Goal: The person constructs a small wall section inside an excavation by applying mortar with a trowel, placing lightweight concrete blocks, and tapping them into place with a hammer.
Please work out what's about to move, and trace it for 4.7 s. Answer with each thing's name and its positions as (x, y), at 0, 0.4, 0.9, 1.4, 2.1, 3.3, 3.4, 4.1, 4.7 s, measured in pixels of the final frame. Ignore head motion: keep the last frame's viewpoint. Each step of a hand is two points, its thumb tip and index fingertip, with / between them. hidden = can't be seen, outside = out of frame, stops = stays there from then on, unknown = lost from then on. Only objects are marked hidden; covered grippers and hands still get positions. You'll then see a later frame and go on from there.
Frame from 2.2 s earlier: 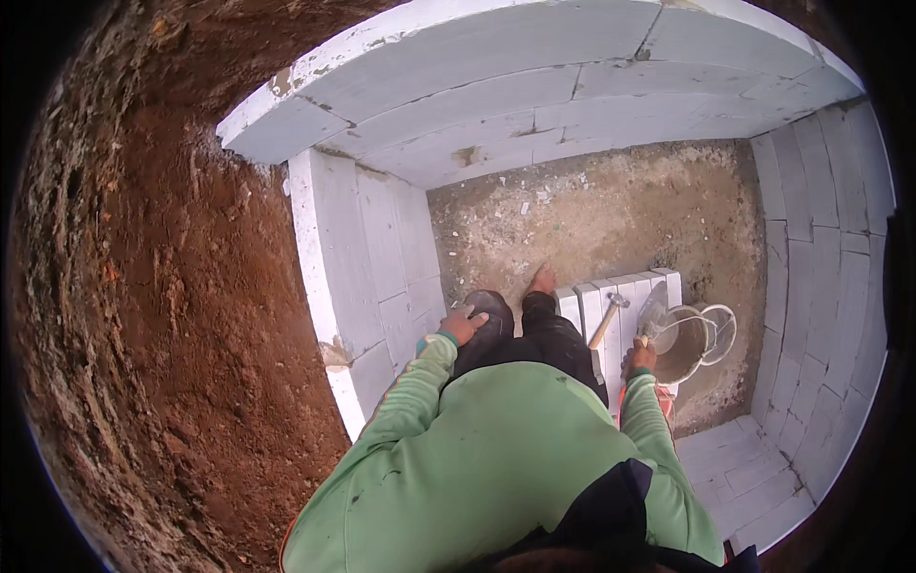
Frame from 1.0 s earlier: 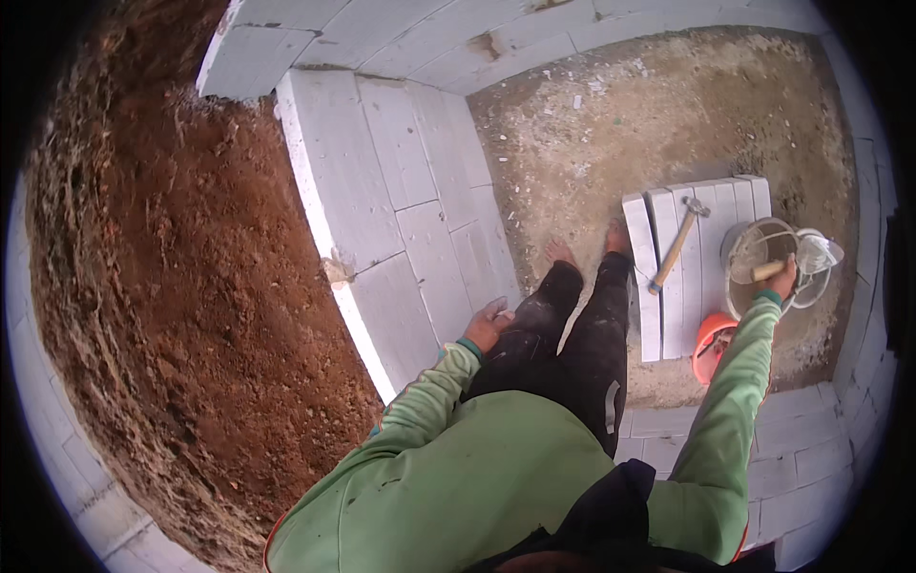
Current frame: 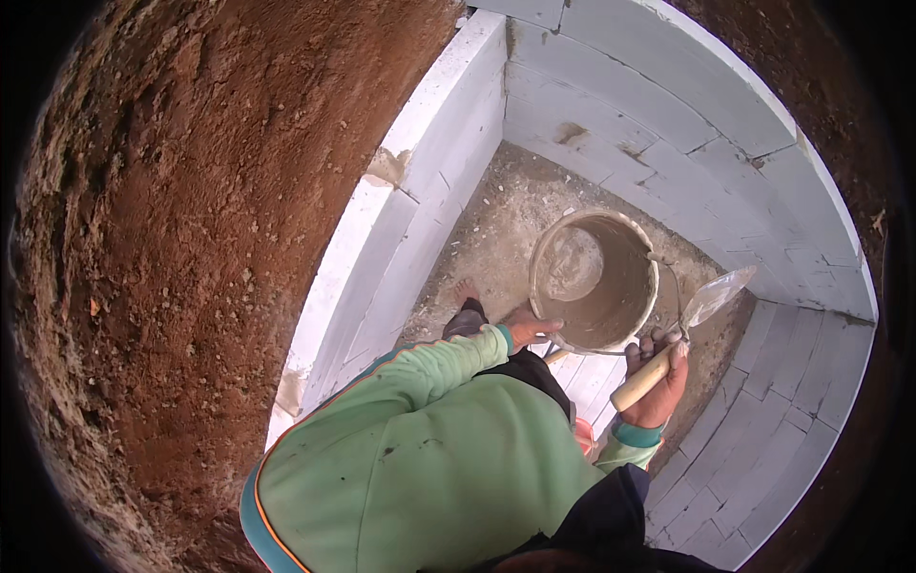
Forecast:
steel trowel with wooden handle: (690, 324) (632, 281) (594, 262) (555, 264) (805, 182) (801, 193) (802, 196) (840, 207) (722, 175)
large mortar-coated bucket: (593, 281) (552, 246) (533, 248) (535, 230) (560, 190) (562, 178) (561, 178) (557, 185) (542, 193)
left hand: (560, 323)/(555, 302) (517, 301)/(491, 254) (498, 288)/(483, 237) (491, 269)/(491, 237) (505, 220)/(504, 208) (520, 208)/(521, 203) (519, 208)/(520, 203) (517, 220)/(519, 212) (487, 232)/(488, 226)
right hand: (678, 349)/(673, 339) (615, 328)/(626, 325) (593, 285)/(597, 286) (573, 289)/(553, 294) (778, 183)/(786, 184) (792, 221)/(791, 218) (793, 223)/(790, 220) (850, 231)/(850, 242) (711, 187)/(707, 190)

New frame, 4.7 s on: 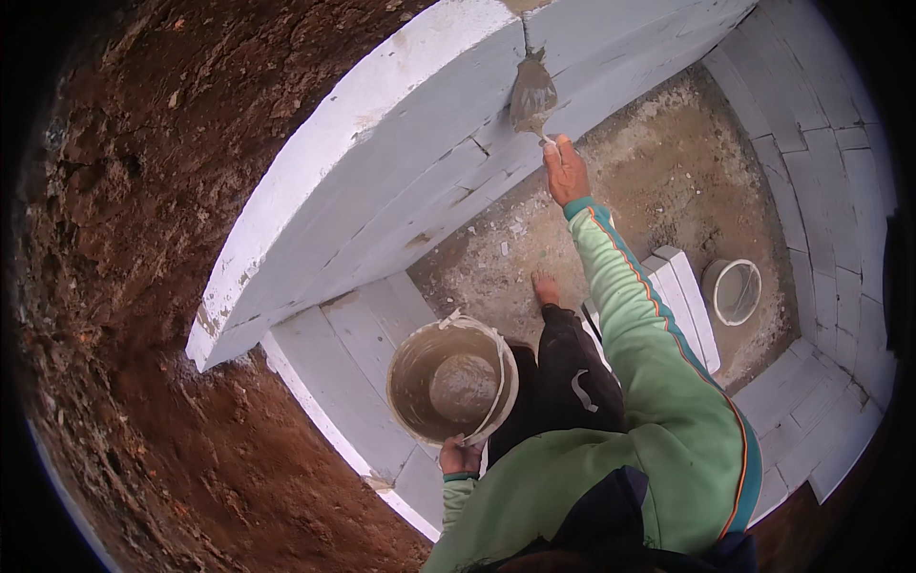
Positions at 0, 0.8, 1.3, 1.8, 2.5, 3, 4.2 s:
steel trowel with wooden handle: (535, 112) (530, 118) (410, 224) (464, 371) (423, 446) (316, 365) (299, 328)
large mortar-coated bucket: (452, 381) (472, 380) (475, 390) (462, 421) (448, 416) (499, 443) (530, 468)
left hand: (460, 438)/(460, 417) (484, 437)/(485, 419) (489, 437)/(484, 418) (485, 455)/(436, 445) (493, 442)/(479, 429) (546, 460)/(537, 448) (569, 483)/(558, 472)
right hand: (544, 148)/(547, 146) (532, 154)/(526, 159) (442, 245)/(433, 269) (491, 377)/(487, 364) (417, 440)/(422, 422) (324, 341)/(314, 342) (337, 344)/(330, 324)

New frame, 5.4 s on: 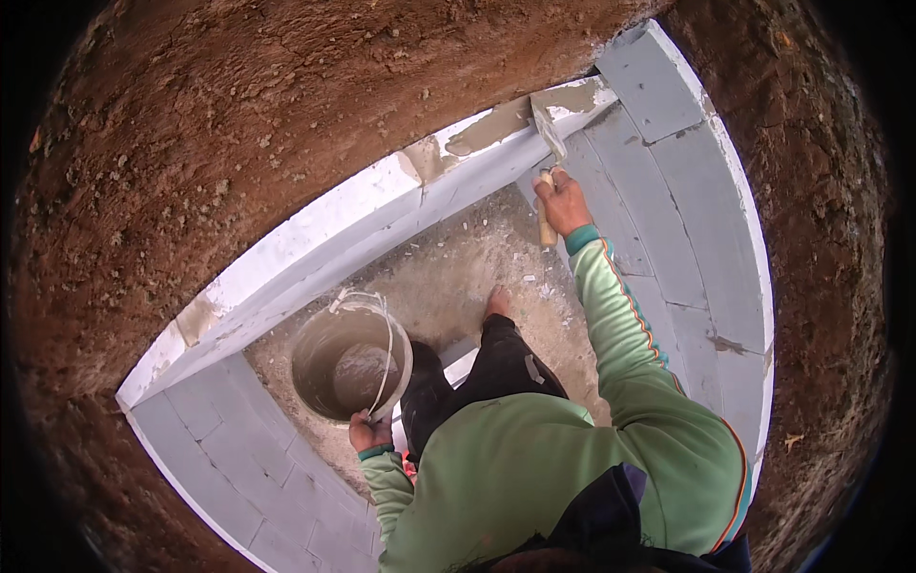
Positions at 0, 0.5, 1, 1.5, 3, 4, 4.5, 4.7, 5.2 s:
steel trowel with wooden handle: (551, 143) (407, 229) (524, 155) (496, 244) (565, 124) (445, 306) (403, 188) (377, 212) (431, 170)
large mortar-coated bucket: (352, 362) (376, 342) (400, 321) (474, 269) (378, 391) (463, 276) (402, 307) (394, 326) (402, 331)
left hand: (363, 411)/(359, 392) (381, 393)/(380, 378) (402, 376)/(401, 368) (474, 325)/(430, 298) (409, 430)/(402, 421) (478, 344)/(429, 322) (425, 365)/(396, 356) (410, 378)/(395, 372) (419, 383)/(407, 375)
right hand: (535, 182)/(546, 178) (415, 288)/(426, 269) (530, 200)/(540, 192) (539, 269)/(540, 262) (580, 164)/(585, 154) (491, 327)/(495, 328) (447, 240)/(439, 240) (415, 256)/(410, 240) (482, 205)/(476, 188)

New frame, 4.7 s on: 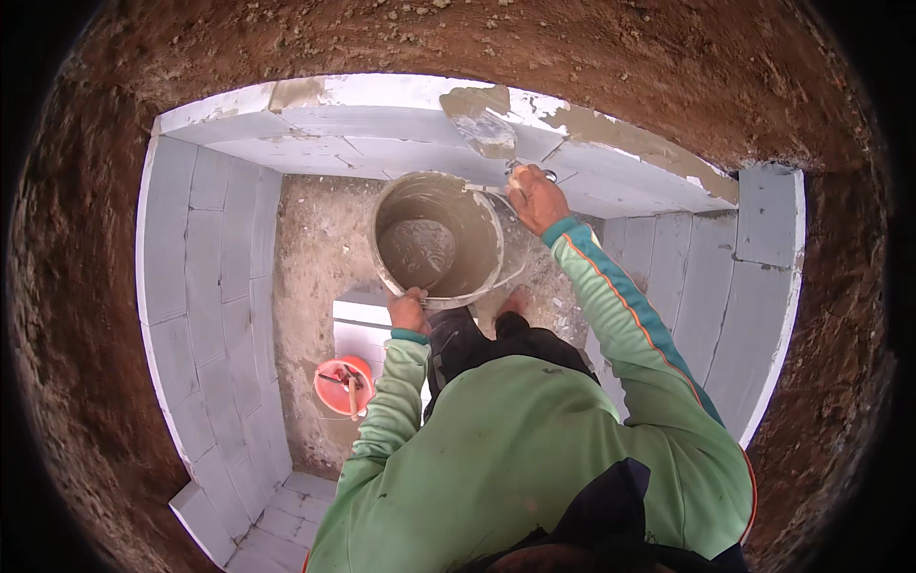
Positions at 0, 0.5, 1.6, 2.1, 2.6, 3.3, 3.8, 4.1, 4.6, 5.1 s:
steel trowel with wooden handle: (494, 143) (558, 144) (634, 223) (783, 188) (758, 233) (405, 394) stops
large mortar-coated bucket: (437, 239) (443, 252) (608, 249) (582, 264) (547, 251) (365, 355) (402, 416) (422, 399) stops
left hand: (419, 288)/(409, 274) (421, 299)/(415, 286) (545, 283)/(540, 249) (535, 296)/(520, 264) (520, 293)/(516, 273) (425, 365)/(420, 364) (452, 395)/(453, 393) (477, 384)/(487, 365) (442, 310)/(463, 298) (434, 312)/(432, 292)
right hand: (511, 186)/(516, 172) (589, 192)/(593, 177) (685, 287)/(682, 288) (815, 209)/(810, 204) (790, 271)/(790, 250) (487, 234)/(482, 228) (420, 192)/(420, 191) (385, 252)/(380, 256) (402, 324)/(393, 331) (349, 315)/(334, 323)

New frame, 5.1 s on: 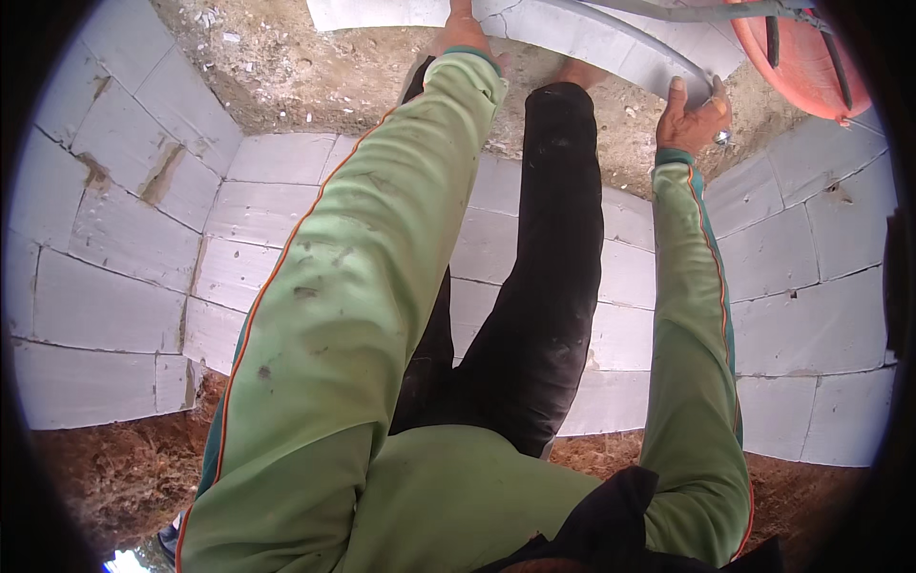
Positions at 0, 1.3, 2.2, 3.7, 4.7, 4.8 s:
cracked white concrete block: (537, 23) (492, 5) outside (268, 202) (276, 435) (273, 432)
left hand: outside/(468, 14) outside/(384, 12) outside (424, 269)/(357, 253) (323, 461)/(307, 460) (319, 459)/(303, 458)
right hand: (671, 76)/(716, 79) (606, 66)/(646, 45) (309, 8)/outside (136, 260)/(173, 275) (224, 430)/(245, 434) (221, 426)/(242, 431)

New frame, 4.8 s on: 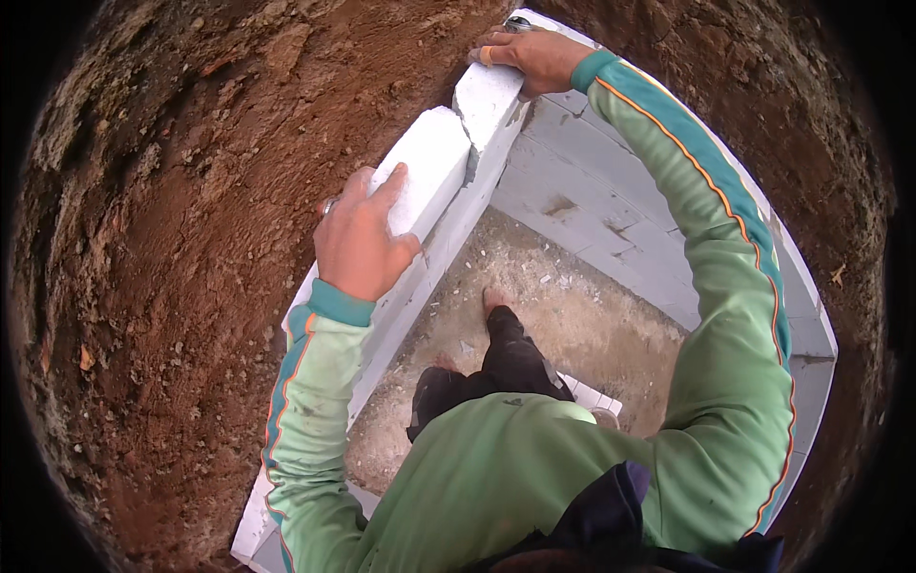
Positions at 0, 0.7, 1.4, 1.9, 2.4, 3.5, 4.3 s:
cracked white concrete block: (448, 149) (463, 134) (467, 133) (461, 136) (470, 131) (467, 139) (467, 139)
left hand: (401, 238)/(397, 171) (431, 194)/(433, 136) (470, 138)/(466, 86) (476, 130)/(473, 79) (474, 130)/(474, 76) (385, 236)/(374, 198) (399, 214)/(374, 146)
right hand: (526, 91)/(474, 59) (522, 87)/(482, 56) (485, 168)/(504, 156) (464, 155)/(484, 152) (507, 155)/(516, 160) (488, 457)/(491, 464) (511, 437)/(523, 436)

